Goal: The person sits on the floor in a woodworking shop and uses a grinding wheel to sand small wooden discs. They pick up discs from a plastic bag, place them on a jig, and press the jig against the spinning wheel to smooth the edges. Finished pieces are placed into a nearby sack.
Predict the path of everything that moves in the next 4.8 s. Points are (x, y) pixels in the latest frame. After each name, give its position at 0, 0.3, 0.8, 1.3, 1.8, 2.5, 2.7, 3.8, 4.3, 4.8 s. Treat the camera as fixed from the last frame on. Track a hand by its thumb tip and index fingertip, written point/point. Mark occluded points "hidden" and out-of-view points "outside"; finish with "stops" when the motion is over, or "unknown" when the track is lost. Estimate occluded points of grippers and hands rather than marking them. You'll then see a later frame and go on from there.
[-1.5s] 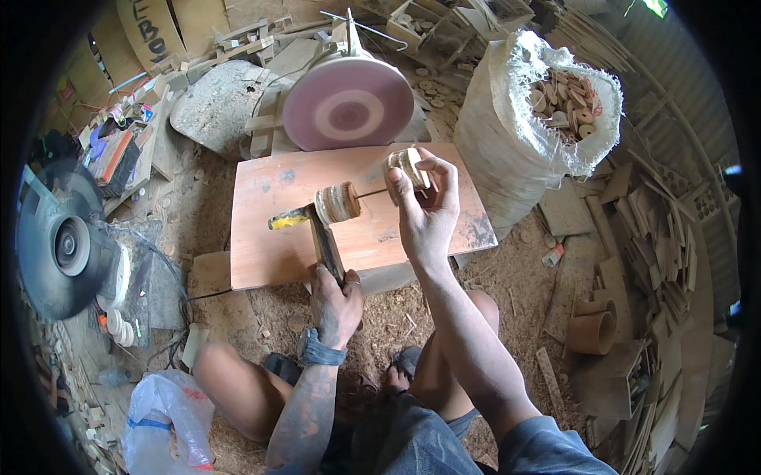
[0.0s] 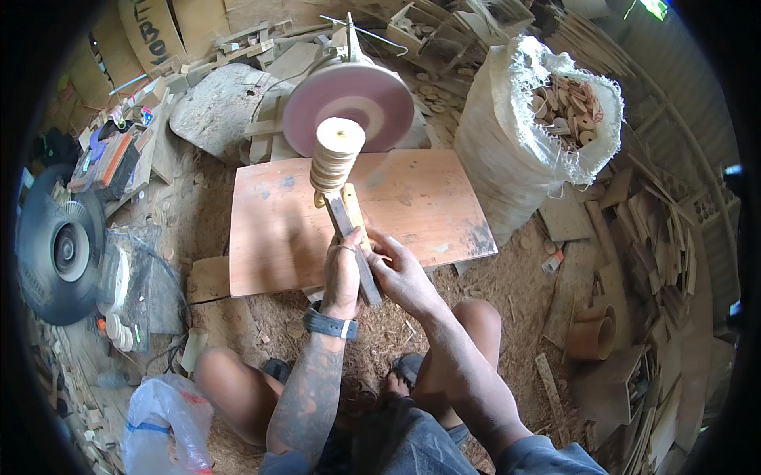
dark-handled jig with yellow screwdriver spindle: (339, 216) (320, 209) (326, 203) (343, 185) (364, 167) stops
stack of wooden discs: (335, 154) (322, 152) (353, 153) (370, 144) (380, 133) (382, 134) stops
pale wooden stick: (356, 218) (430, 200) (420, 197) (414, 183) (418, 142) stops
left hand: (353, 228)/(365, 222) (347, 227)/(349, 229) (347, 228)/(343, 231) (363, 202)/(350, 208) (380, 171)/(374, 187) (380, 170)/(377, 188) stops
right hand: (367, 251)/(363, 233) (440, 205)/(418, 189) (445, 197)/(417, 178) (426, 176)/(410, 171) (413, 156)/(420, 148) (417, 160)/(422, 155) stops

